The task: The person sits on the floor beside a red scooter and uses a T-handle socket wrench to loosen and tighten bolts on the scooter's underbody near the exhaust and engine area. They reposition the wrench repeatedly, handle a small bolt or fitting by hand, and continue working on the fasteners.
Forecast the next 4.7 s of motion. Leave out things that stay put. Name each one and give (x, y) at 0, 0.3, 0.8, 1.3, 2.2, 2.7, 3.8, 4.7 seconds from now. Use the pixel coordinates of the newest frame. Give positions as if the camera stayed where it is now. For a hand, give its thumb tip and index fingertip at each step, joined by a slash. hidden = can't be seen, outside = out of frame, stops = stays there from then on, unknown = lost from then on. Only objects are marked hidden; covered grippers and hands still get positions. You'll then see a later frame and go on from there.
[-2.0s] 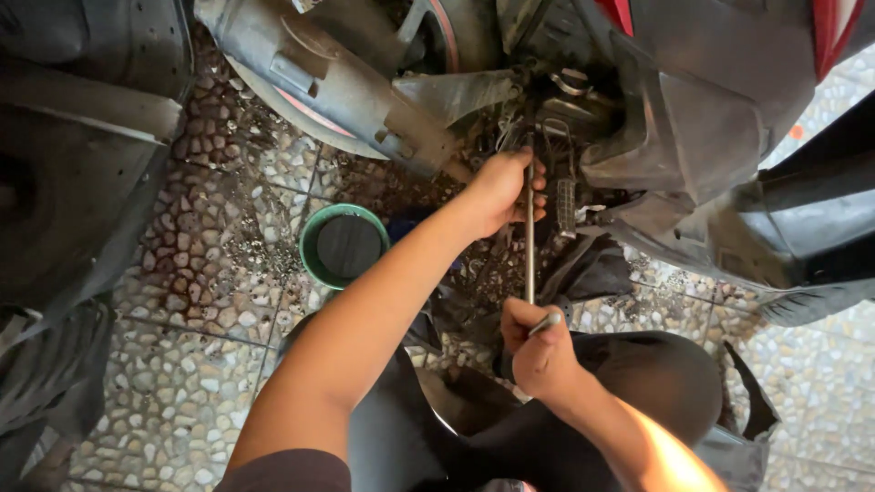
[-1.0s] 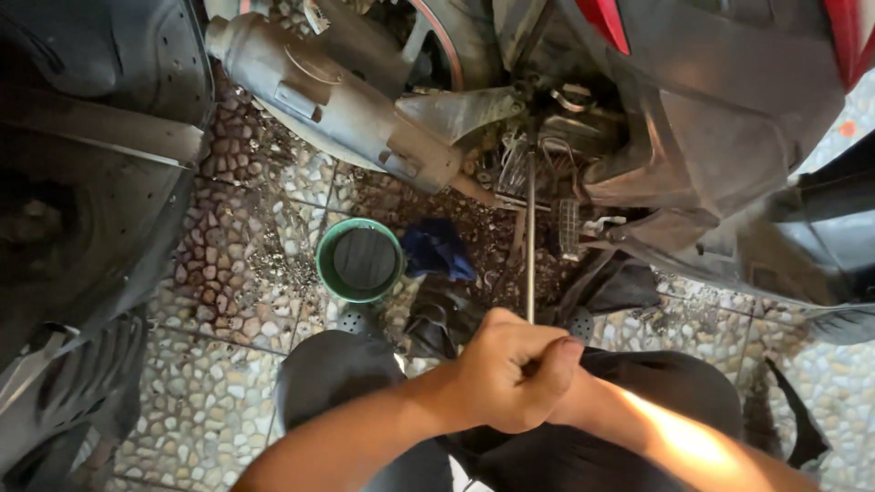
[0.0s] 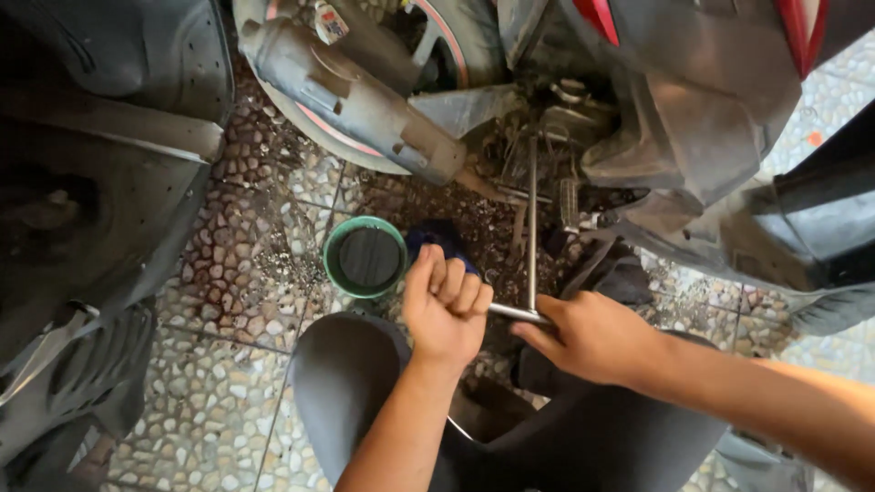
metal T-handle socket wrench: (532, 246) (530, 241) (525, 253) (513, 255) (526, 235) (517, 229) (507, 246) (514, 225)
left hand: (425, 247)/(432, 289) (442, 267)/(447, 313) (443, 288)/(449, 317) (409, 268)/(414, 302) (443, 267)/(453, 279) (488, 291)/(490, 310) (477, 287)/(477, 320) (555, 305)/(542, 328)
right hand: (522, 331)/(547, 327) (523, 337)/(538, 337) (506, 349)/(542, 352) (496, 349)/(538, 344) (645, 308)/(586, 329) (644, 315)/(569, 326) (552, 262)/(513, 251) (493, 337)/(486, 337)

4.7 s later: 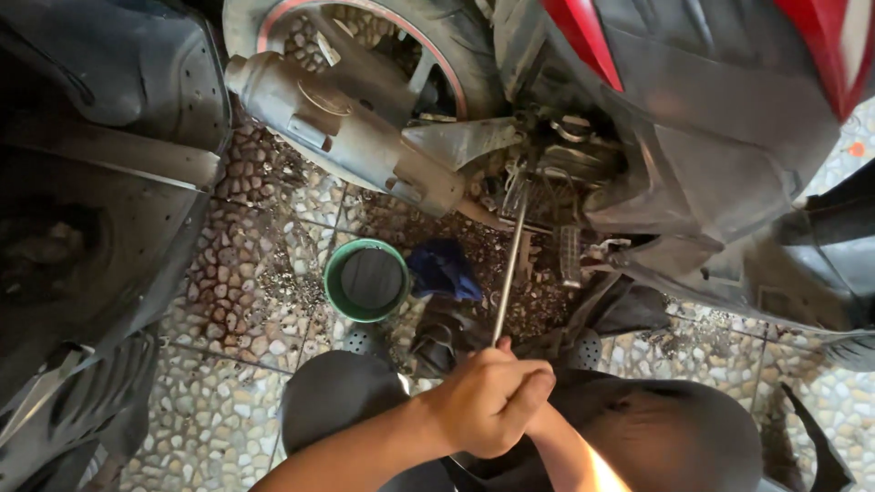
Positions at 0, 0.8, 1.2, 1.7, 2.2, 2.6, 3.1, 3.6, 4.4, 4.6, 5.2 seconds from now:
metal T-handle socket wrench: (510, 271) (501, 283) (508, 287) (496, 346) (500, 327) (504, 326) (516, 320) (513, 311) (515, 302) (516, 303) (524, 299)
left hand: (545, 380)/(534, 398) (410, 307)/(423, 342) (333, 265)/(383, 299) (493, 166)/(490, 159) (520, 170)/(515, 170) (505, 154)/(500, 152) (503, 166)/(512, 166) (508, 149)/(511, 135) (533, 146)/(531, 133) (528, 142)/(529, 134) (506, 135)/(514, 126)
right hand: (490, 384)/(483, 382) (476, 348)/(481, 362) (482, 351)/(505, 391) (507, 340)/(527, 372) (507, 333)/(527, 345) (510, 337)/(532, 346) (521, 336)/(548, 346) (522, 331)/(549, 340) (523, 324)/(551, 332) (523, 324)/(550, 332) (533, 321)/(561, 332)

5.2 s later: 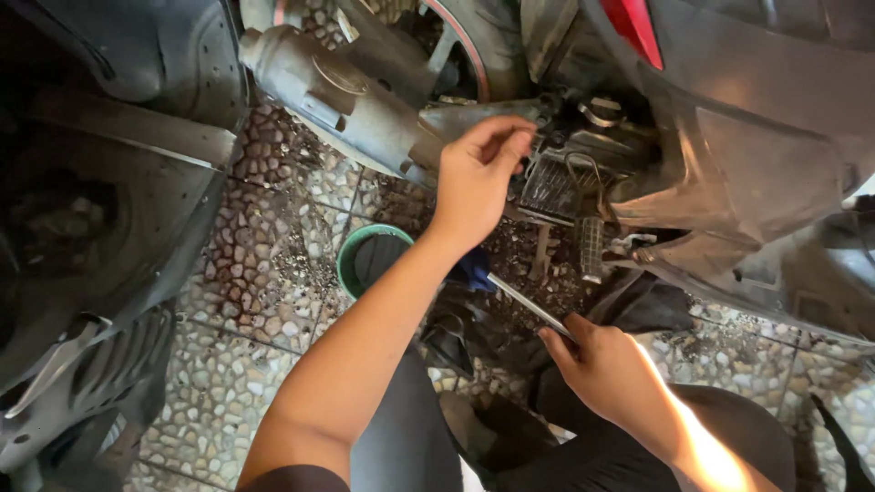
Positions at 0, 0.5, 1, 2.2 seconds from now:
metal T-handle socket wrench: (536, 309) (543, 316) (558, 307) (555, 336)
left hand: (523, 136)/(532, 127) (573, 199)/(580, 189) (547, 175)/(554, 178) (547, 278)/(529, 249)
right hand: (543, 332)/(573, 345) (548, 337)/(576, 348) (560, 334)/(591, 349) (550, 350)/(580, 354)

